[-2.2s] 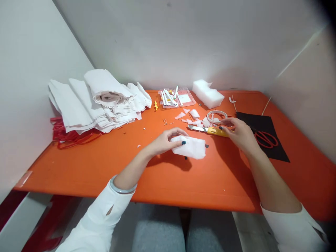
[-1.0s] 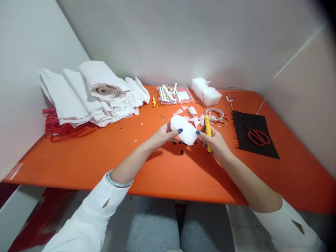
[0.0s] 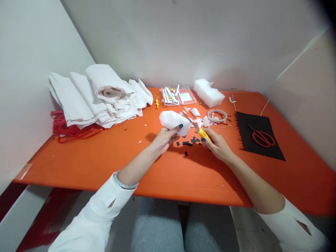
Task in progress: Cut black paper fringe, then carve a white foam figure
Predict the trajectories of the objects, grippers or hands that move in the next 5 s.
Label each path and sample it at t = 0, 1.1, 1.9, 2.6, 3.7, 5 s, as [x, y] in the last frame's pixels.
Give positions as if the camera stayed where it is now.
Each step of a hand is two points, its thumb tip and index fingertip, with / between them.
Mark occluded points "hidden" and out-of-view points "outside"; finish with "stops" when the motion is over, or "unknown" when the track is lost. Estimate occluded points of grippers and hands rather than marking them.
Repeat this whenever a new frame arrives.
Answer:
yellow utility knife: [202, 133] [207, 127] [198, 134] stops
right hand: [202, 138]/[198, 134] [203, 135]/[203, 126] [199, 140]/[200, 133] [198, 142]/[196, 134] [199, 139]/[199, 131] [200, 142]/[199, 136]

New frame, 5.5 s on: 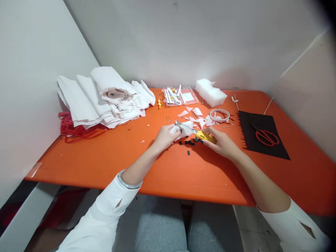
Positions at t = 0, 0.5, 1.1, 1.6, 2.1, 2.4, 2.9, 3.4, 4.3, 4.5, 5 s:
small white foam piece: [183, 130] [185, 130] [182, 135] [182, 136] [179, 127] [176, 123] [174, 124] [173, 123] [175, 126] [172, 124] [171, 124]
yellow utility knife: [200, 135] [201, 134] [203, 136] [207, 137] [208, 133] [203, 133] [200, 136] stops
left hand: [180, 133]/[181, 133] [182, 134]/[182, 134] [179, 136]/[183, 134] [178, 139]/[181, 136] [178, 130]/[176, 123] [175, 120]/[178, 120] [184, 133]/[183, 128] [183, 130]/[180, 125] stops
right hand: [203, 141]/[202, 135] [204, 141]/[203, 134] [209, 142]/[205, 134] [212, 143]/[208, 135] [211, 140]/[207, 132] [207, 140]/[204, 133] [204, 142]/[200, 135] stops

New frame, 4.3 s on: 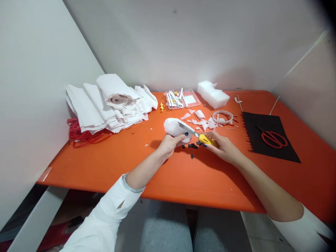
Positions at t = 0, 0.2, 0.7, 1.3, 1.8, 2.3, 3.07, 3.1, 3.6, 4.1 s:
small white foam piece: [177, 130] [174, 128] [174, 127] [177, 129] [173, 125] [179, 125] [189, 135] [189, 135] [190, 134] [193, 138]
yellow utility knife: [202, 139] [203, 137] [203, 138] [204, 137] [205, 137] [208, 137] [209, 136] [209, 136] [235, 121] [210, 135]
left hand: [187, 135]/[185, 131] [185, 133]/[183, 129] [185, 133]/[183, 129] [187, 134]/[184, 130] [185, 133]/[183, 128] [183, 131]/[182, 128] [194, 145]/[191, 136] [194, 145]/[191, 136] [194, 142]/[192, 136] [197, 147]/[194, 138]
right hand: [205, 144]/[203, 139] [206, 144]/[204, 138] [206, 145]/[204, 138] [207, 144]/[204, 138] [207, 144]/[205, 138] [211, 144]/[208, 137] [202, 146]/[202, 145] [202, 146]/[202, 145] [226, 129]/[227, 125] [202, 145]/[203, 142]

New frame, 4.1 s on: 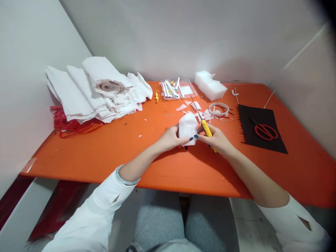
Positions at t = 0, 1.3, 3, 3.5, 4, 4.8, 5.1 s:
small white foam piece: [188, 130] [179, 122] [182, 123] [180, 123] [177, 121] [180, 125] [182, 127]
yellow utility knife: [205, 127] [205, 134] [198, 135] stops
left hand: [191, 139]/[189, 129] [180, 119]/[179, 131] [186, 129]/[182, 133] [183, 127]/[181, 133] [182, 129]/[182, 133] stops

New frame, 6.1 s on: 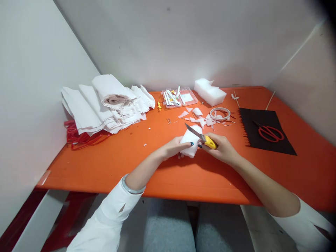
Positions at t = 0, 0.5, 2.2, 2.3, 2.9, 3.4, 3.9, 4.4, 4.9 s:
small white foam piece: [191, 141] [191, 140] [185, 136] [184, 135] [181, 138] [182, 137] [183, 139] [183, 139] [181, 137]
yellow utility knife: [208, 141] [213, 137] [216, 131] [211, 135] [202, 140] [203, 139] [203, 139] [204, 139] [206, 137]
left hand: [194, 144]/[194, 147] [195, 143]/[196, 146] [186, 131]/[187, 130] [186, 132]/[186, 130] [185, 130]/[186, 133] [189, 133]/[188, 135] [189, 135]/[190, 136] [192, 137]/[190, 139] [189, 133]/[188, 136]
right hand: [202, 146]/[202, 144] [205, 141]/[205, 141] [211, 136]/[212, 134] [208, 139]/[211, 136] [203, 146]/[203, 140] [204, 144]/[205, 138] [204, 144]/[205, 138] [205, 144]/[205, 138] [207, 142]/[207, 136]

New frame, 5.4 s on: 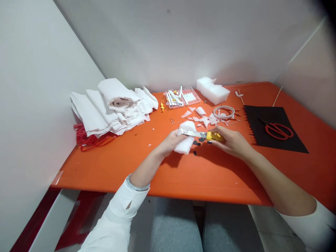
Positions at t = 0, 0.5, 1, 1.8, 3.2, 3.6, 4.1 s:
small white foam piece: [185, 138] [186, 139] [188, 141] [186, 141] [183, 143] [183, 144] [182, 146]
left hand: [193, 135]/[193, 137] [192, 138]/[192, 137] [194, 140]/[194, 140] [193, 139]/[194, 139] [190, 142]/[194, 139] [190, 144]/[193, 140] [189, 146]/[193, 142]

